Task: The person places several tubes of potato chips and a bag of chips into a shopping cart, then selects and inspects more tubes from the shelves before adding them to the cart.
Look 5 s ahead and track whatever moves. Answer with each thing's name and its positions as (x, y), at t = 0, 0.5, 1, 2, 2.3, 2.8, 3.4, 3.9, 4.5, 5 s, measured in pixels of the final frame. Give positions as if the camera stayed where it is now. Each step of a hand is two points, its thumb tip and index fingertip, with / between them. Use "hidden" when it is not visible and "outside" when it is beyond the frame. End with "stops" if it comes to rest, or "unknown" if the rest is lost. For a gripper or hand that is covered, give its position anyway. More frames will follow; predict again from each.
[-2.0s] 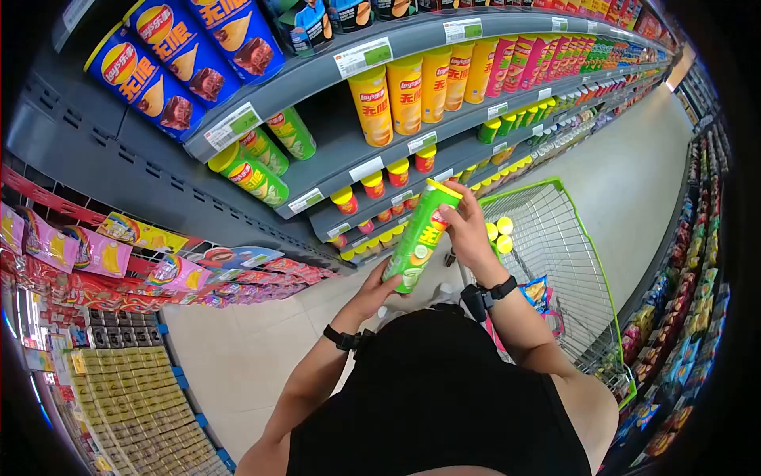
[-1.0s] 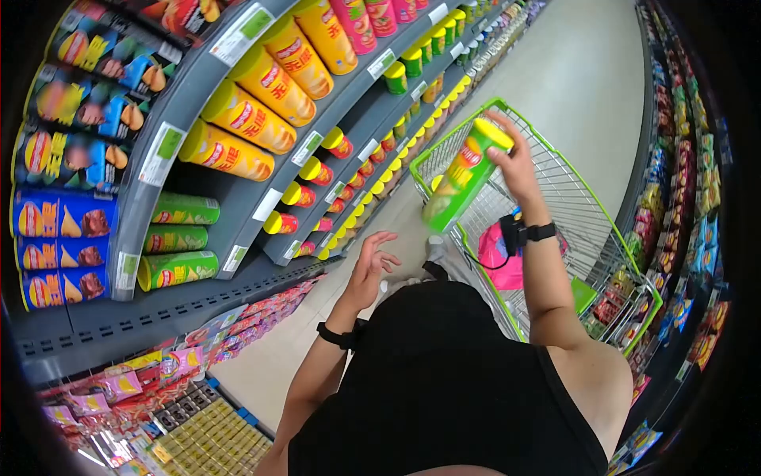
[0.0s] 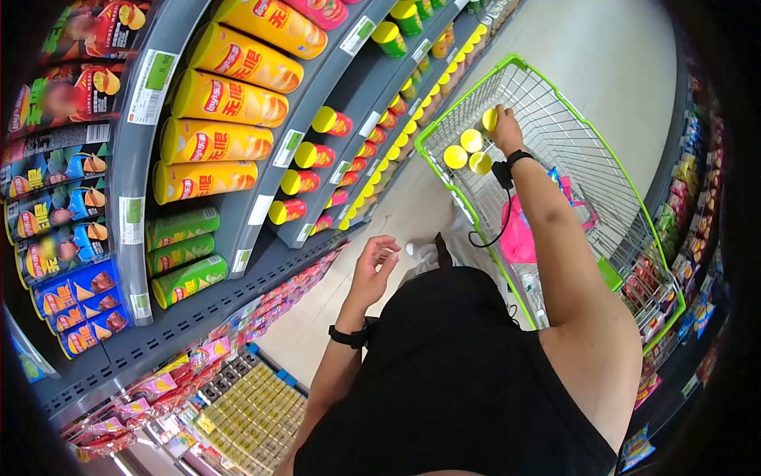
left hand: (397, 256)/(393, 240) (395, 263)/(391, 248) (400, 266)/(396, 251) (397, 258)/(393, 242) (387, 263)/(382, 247) (391, 277)/(385, 263) (409, 281)/(403, 266) (415, 275)/(410, 261) unknown
right hand: (489, 133)/(497, 110) (484, 131)/(491, 107) (489, 138)/(490, 112) (498, 152)/(516, 153) (492, 146)/(515, 131) (471, 180)/(480, 137) (471, 178)/(462, 134) (449, 169)/(450, 138) (448, 159)/(451, 133) (460, 170)/(460, 146)

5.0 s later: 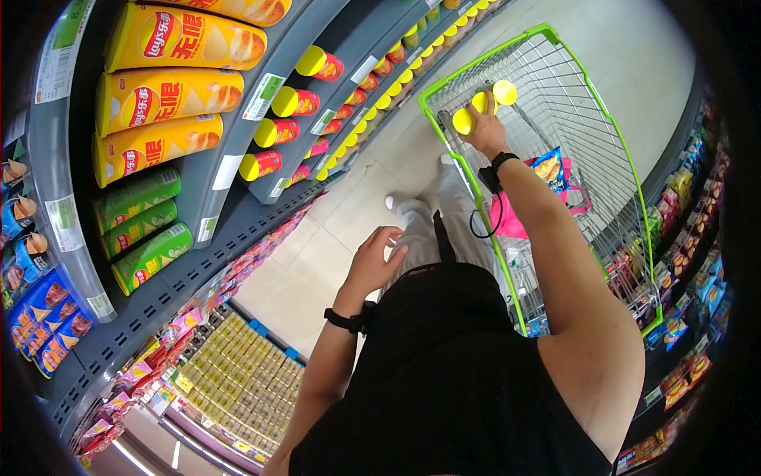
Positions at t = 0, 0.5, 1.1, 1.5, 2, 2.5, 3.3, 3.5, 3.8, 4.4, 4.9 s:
green chip tube with yellow lid: (503, 94) (503, 94) (503, 94) (503, 94) (503, 94) (509, 96) (516, 110) (517, 104) (516, 94) stops
green chip tube with yellow lid: (464, 123) (466, 129) (473, 140) (454, 130) (451, 128) (471, 133) stops
green chip tube with yellow lid: (483, 104) (488, 116) (493, 124) (482, 124) (468, 112) (496, 106) stops
blue bag of chips: (547, 170) (547, 170) (547, 170) (547, 170) (547, 170) (547, 170) (547, 170) (547, 170) (547, 170) (554, 177) (556, 191)
left hand: (406, 250)/(400, 234) (409, 249)/(403, 234) (413, 250)/(409, 234) (415, 253)/(412, 238) (412, 242)/(408, 227) (420, 223)/(417, 208) (428, 223)/(423, 211) (429, 226)/(423, 213) (439, 221)/(435, 208) (442, 231)/(439, 218) (434, 252)/(436, 239)
right hand: (463, 134)/(467, 107) (462, 143)/(471, 115) (470, 155)/(479, 128) (459, 144)/(460, 125) (451, 126)/(454, 107) (507, 113)/(513, 90) (496, 108)/(507, 95) (500, 103)/(510, 90) (530, 135)/(555, 128) (531, 168)/(558, 177) (557, 202)/(563, 204)

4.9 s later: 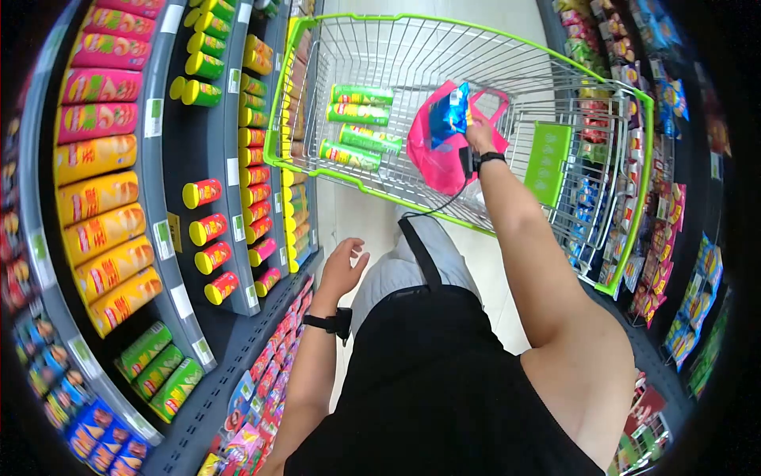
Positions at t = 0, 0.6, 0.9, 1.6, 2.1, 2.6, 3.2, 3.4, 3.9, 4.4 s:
blue bag of chips: (451, 114) (506, 273) (551, 347) (624, 306) (659, 214) (668, 97) (647, 27) outside outside hidden
shopping cart with green trim: (458, 133) (458, 133) (458, 133) (458, 133) (476, 128) (453, 111) (417, 99) (407, 109) (420, 103) (330, 148)
left hand: (368, 256)/(362, 245) (416, 336)/(450, 315) (516, 337)/(538, 304) (637, 327)/(637, 294) (635, 275)/(636, 272) (640, 243)/(638, 243) (616, 206)/(596, 193) (588, 208)/(575, 201) (613, 110)/(601, 113) outside
right hand: (461, 121)/(471, 117) (551, 324)/(553, 321) (576, 380)/(572, 385) (637, 345)/(641, 318) (680, 253)/(683, 227) (702, 132)/(694, 115) unknown

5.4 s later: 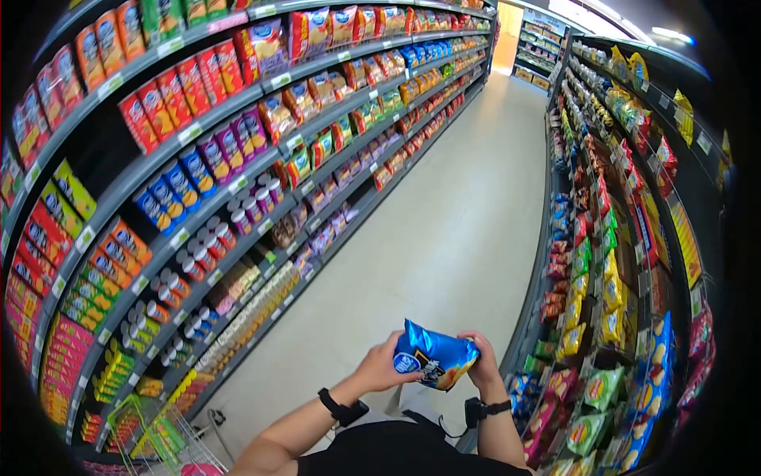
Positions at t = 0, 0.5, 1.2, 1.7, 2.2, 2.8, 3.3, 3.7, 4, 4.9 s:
blue bag of chips: (434, 356) (454, 208) (457, 118) (480, 111) (481, 93) (485, 75) (478, 62) (460, 49) (449, 40) (444, 44)
left hand: (422, 375)/(408, 333) (444, 237)/(422, 217) (442, 145)/(448, 129) (471, 129)/(466, 113) (480, 110)/(469, 104) (474, 84)/(479, 78) (477, 67)/(471, 71) (463, 58)/(453, 58) (450, 48)/(439, 48) (455, 50)/(453, 54)
right hand: (472, 340)/(459, 335) (466, 236)/(461, 226) (474, 136)/(459, 141) (478, 123)/(479, 124) (484, 108)/(482, 105) (494, 86)/(492, 88) (484, 73)/(483, 74) (466, 61)/(462, 60) (454, 50)/(449, 47) (433, 45)/(432, 46)

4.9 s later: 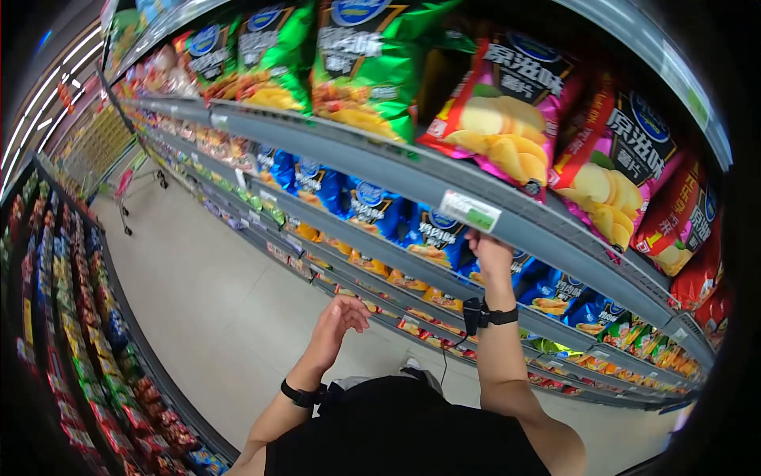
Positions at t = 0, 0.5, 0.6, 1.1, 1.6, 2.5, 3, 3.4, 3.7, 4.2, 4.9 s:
blue bag of chips: (493, 264) (345, 259) (345, 259) hidden hidden hidden hidden hidden hidden hidden hidden
left hand: (335, 303)/(361, 308) (214, 361)/(218, 368) (194, 363)/(197, 372) (140, 362)/(143, 375) (98, 314)/(98, 327) (80, 277)/(78, 281) (76, 252)/(76, 254) (74, 230)/(75, 227) (77, 223)/(78, 220) (71, 207)/(71, 208) (79, 188)/(79, 189)
right hand: (479, 220)/(467, 223) (240, 312)/(254, 325) (208, 328)/(221, 332) (154, 354)/(157, 344) (90, 315)/(91, 303) (85, 239)/(87, 232) (81, 224)/(82, 217) (76, 215)/(77, 210) (78, 209)/(79, 205) (65, 204)/(66, 200) (76, 184)/(77, 185)

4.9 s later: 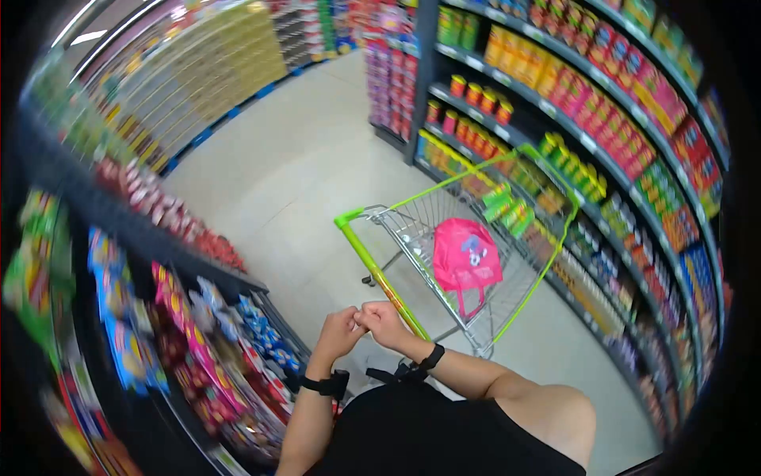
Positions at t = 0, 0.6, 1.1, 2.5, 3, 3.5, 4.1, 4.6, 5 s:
green chip tube with yellow lid: hidden hidden hidden (473, 30) (474, 29) (466, 29) (455, 59) (433, 63) (422, 55)
left hand: (371, 322)/(361, 322) (292, 225)/(286, 226) (283, 150)/(280, 155) (424, 67)/(421, 64) (421, 69)/(419, 68) (420, 69)/(419, 68) (440, 66)/(459, 64) (425, 67)/(438, 66) (414, 57)/(427, 54)
right hand: (357, 312)/(374, 323) (304, 182)/(312, 194) (291, 128)/(298, 135) (462, 31)/(488, 33) (463, 29)/(480, 29) (456, 28)/(473, 26) (449, 49)/(463, 56) (471, 36)/(472, 38) (457, 33)/(465, 31)

